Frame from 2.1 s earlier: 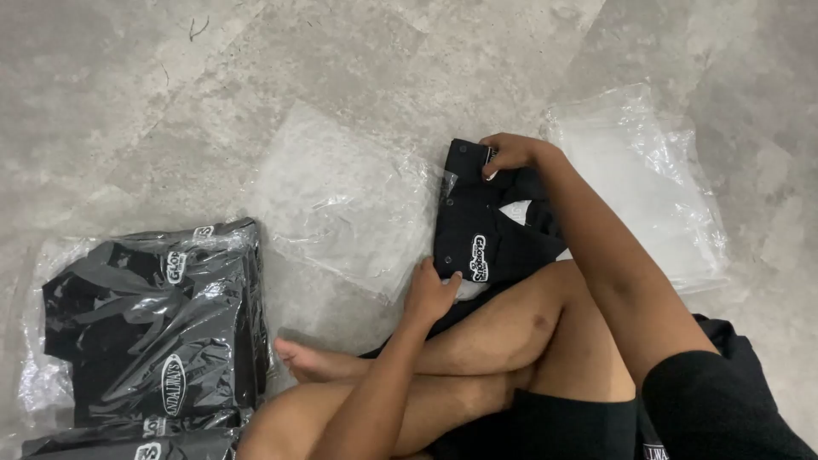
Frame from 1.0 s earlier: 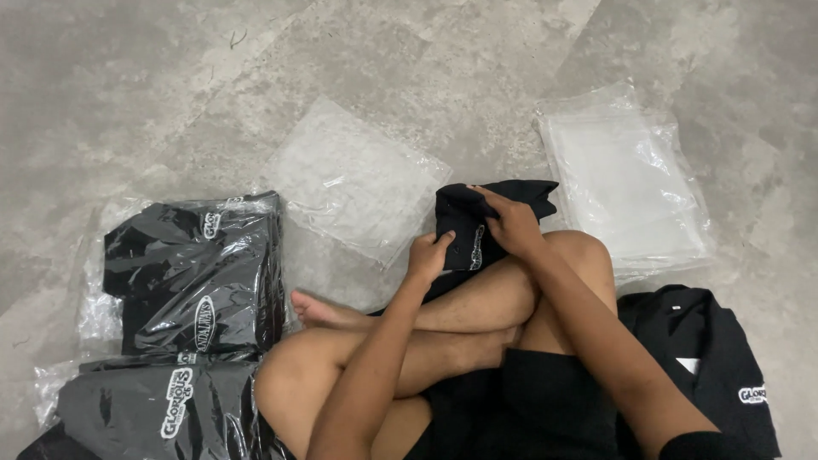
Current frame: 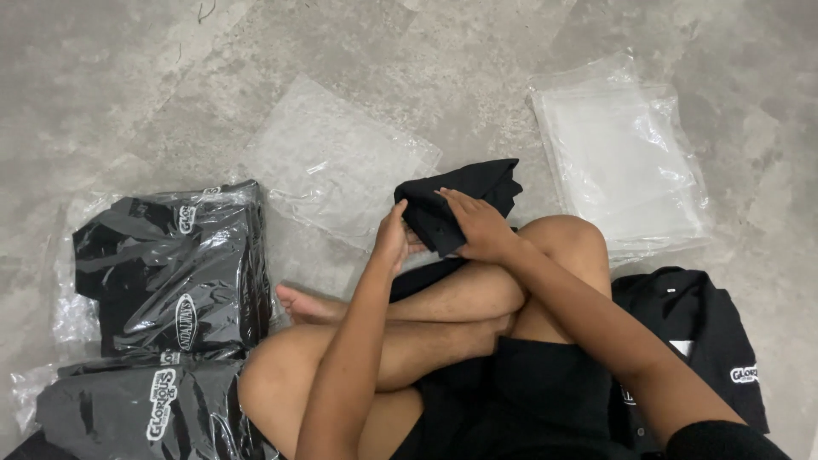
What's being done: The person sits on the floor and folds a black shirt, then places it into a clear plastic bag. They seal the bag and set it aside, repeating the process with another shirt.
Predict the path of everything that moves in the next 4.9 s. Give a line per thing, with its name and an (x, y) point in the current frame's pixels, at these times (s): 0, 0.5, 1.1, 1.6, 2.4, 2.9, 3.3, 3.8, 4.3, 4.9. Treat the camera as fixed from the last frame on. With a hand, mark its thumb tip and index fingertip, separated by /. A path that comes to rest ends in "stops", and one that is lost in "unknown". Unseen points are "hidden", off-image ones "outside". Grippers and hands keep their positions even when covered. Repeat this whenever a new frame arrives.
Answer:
folded black shirt: (458, 204) (474, 182) (466, 183) (461, 172) (445, 171) (428, 180) (419, 186) (416, 191) (420, 180) (401, 189)
clear plastic bag: (340, 164) (340, 164) (362, 150) (380, 136) (369, 113) (378, 124) (361, 129) (357, 139) (363, 135) (358, 143)
left hand: (407, 198)/(409, 207) (387, 234)/(380, 215) (402, 202)/(403, 194) (420, 201)/(421, 183) (400, 193)/(391, 190) (373, 205)/(364, 213) (377, 207)/(364, 216) (363, 206)/(351, 221) (374, 196)/(381, 204) (421, 188)/(389, 150)
right hand: (449, 253)/(441, 195) (481, 214)/(467, 169) (464, 213)/(442, 173) (452, 188)/(446, 174) (427, 203)/(447, 140) (450, 199)/(478, 171) (452, 180)/(476, 172) (445, 192)/(458, 186) (472, 158)/(463, 164) (431, 217)/(424, 203)

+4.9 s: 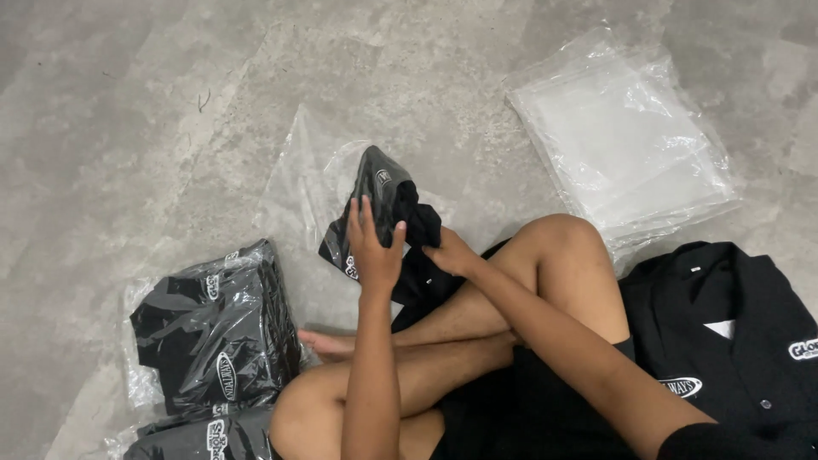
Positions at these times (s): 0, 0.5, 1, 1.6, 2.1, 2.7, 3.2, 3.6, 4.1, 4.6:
folded black shirt: (387, 224) (373, 225) (399, 215) (407, 197) (403, 200) (407, 189) (402, 194) (405, 191) (381, 204) (368, 217)
clear plastic bag: (335, 194) (325, 199) (358, 184) (373, 179) (374, 178) (378, 172) (379, 175) (379, 174) (359, 188) (343, 202)
left hand: (400, 223)/(363, 195) (432, 240)/(405, 208) (350, 232)/(355, 239) (345, 248)/(349, 243) (362, 237)/(353, 233) (366, 243)/(369, 236) (363, 245)/(363, 241) (384, 250)/(370, 244) (405, 226)/(381, 197) (429, 230)/(422, 220)
right hand: (425, 242)/(418, 229) (414, 241)/(404, 232) (425, 216)/(430, 212) (440, 206)/(435, 207) (424, 229)/(432, 231) (435, 214)/(436, 213) (421, 226)/(427, 227) (452, 197)/(443, 218) (413, 247)/(423, 215) (403, 247)/(408, 225)

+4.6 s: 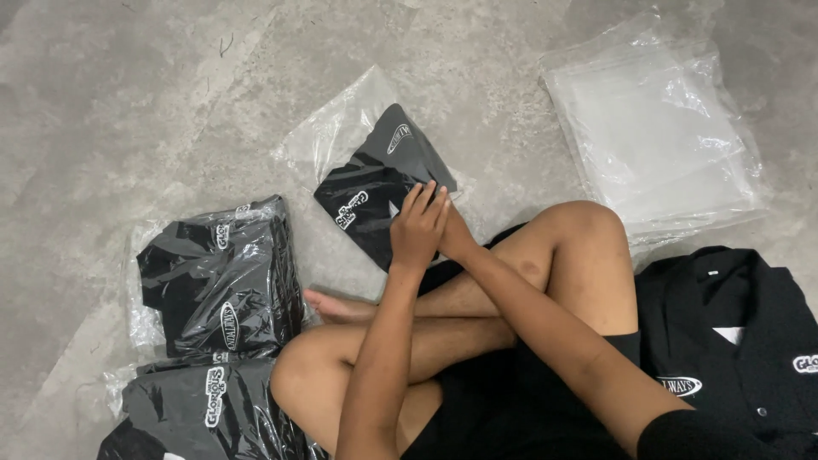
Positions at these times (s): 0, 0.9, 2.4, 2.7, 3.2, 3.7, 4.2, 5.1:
folded black shirt: (386, 183) (416, 168) (416, 165) (434, 152) (429, 153) (418, 149) (403, 159) (419, 165)
clear plastic bag: (366, 162) (401, 157) (407, 158) (432, 151) (429, 153) (421, 149) (406, 159) (422, 167)
left hand: (449, 201)/(443, 190) (388, 198)/(393, 207) (388, 200)/(391, 211) (410, 195)/(425, 202) (422, 197)/(409, 209) (465, 213)/(444, 175) (465, 201)/(457, 179) (393, 202)/(394, 213)
right hand: (418, 218)/(425, 196) (445, 183)/(449, 183) (446, 189)/(437, 195) (457, 182)/(448, 182) (451, 188)/(443, 186) (435, 200)/(441, 179) (433, 206)/(449, 183) (448, 195)/(440, 200)

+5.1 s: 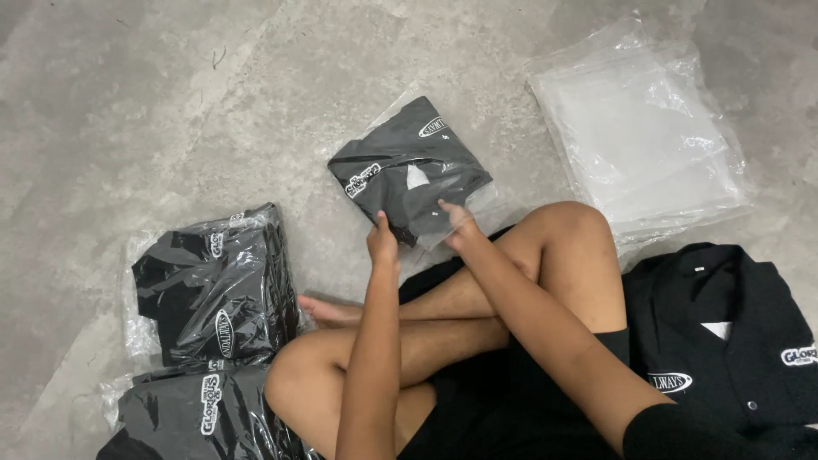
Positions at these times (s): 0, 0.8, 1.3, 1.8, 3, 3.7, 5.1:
folded black shirt: (408, 170) (412, 162) (401, 163) (404, 162) (463, 127) (410, 180) (388, 157)
clear plastic bag: (410, 172) (415, 166) (409, 168) (409, 167) (463, 131) (410, 186) (390, 164)
left hand: (383, 208)/(384, 219) (411, 207)/(380, 221) (465, 221)/(460, 220) (377, 213)/(364, 228) (372, 215)/(362, 221) (365, 217)/(357, 228) (418, 251)/(415, 224)
right hand: (438, 199)/(430, 204) (439, 184)/(470, 176) (451, 178)/(429, 183) (449, 243)/(440, 245) (502, 126)/(510, 116) (413, 194)/(416, 176) (438, 241)/(439, 240)

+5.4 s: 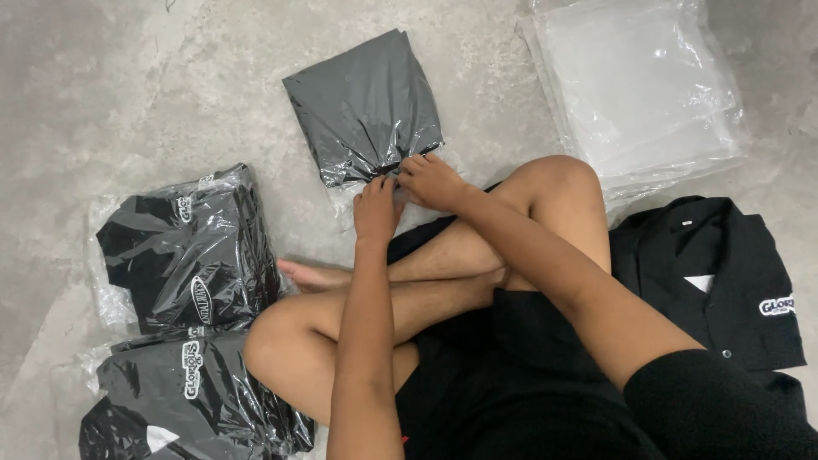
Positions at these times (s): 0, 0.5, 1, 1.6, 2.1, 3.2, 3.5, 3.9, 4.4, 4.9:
left hand: (401, 202)/(392, 180) (393, 185)/(392, 191) (393, 188)/(392, 195) (391, 187)/(391, 194) (363, 195)/(361, 197) (407, 195)/(404, 181) (387, 192)/(388, 180) (358, 197)/(357, 195) (384, 199)/(383, 185) (357, 199)/(353, 196)
right hand: (409, 193)/(405, 180) (431, 176)/(428, 175) (457, 173)/(456, 173) (430, 177)/(429, 172) (433, 155)/(437, 158) (414, 186)/(405, 178) (433, 176)/(424, 166) (450, 158)/(447, 153) (439, 171)/(433, 162) (444, 165)/(443, 154)

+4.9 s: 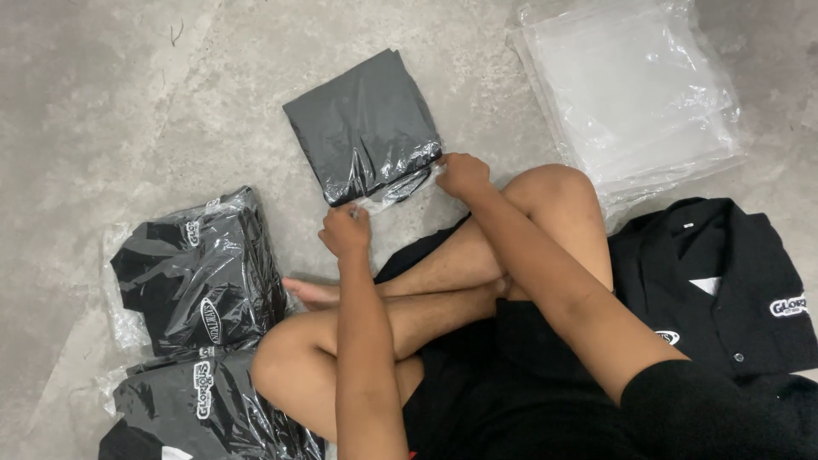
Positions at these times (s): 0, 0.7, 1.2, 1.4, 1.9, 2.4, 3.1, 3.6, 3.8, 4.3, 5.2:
folded black shirt: (363, 128) (367, 125) (365, 133) (371, 136) (376, 136) (376, 137) (390, 155) (403, 190) (402, 188) (402, 188) (391, 165)
clear plastic bag: (364, 133) (368, 130) (366, 136) (371, 137) (376, 138) (376, 139) (389, 155) (401, 186) (400, 184) (400, 184) (386, 162)
left hand: (358, 213)/(354, 210) (403, 202)/(395, 188) (398, 204)/(391, 191) (375, 210)/(374, 209) (383, 199)/(377, 214) (395, 204)/(382, 209) (358, 138)/(353, 176) (341, 119)/(337, 148) (337, 116)/(322, 123) (362, 174)/(332, 151) (358, 189)/(347, 200)
right hand: (441, 176)/(441, 165) (422, 192)/(417, 181) (417, 180)/(414, 179) (421, 179)/(419, 179) (426, 185)/(425, 180) (420, 187)/(419, 179) (385, 117)/(393, 126) (373, 116)/(390, 114) (365, 107)/(373, 90) (389, 146)/(382, 111) (419, 149)/(440, 129)

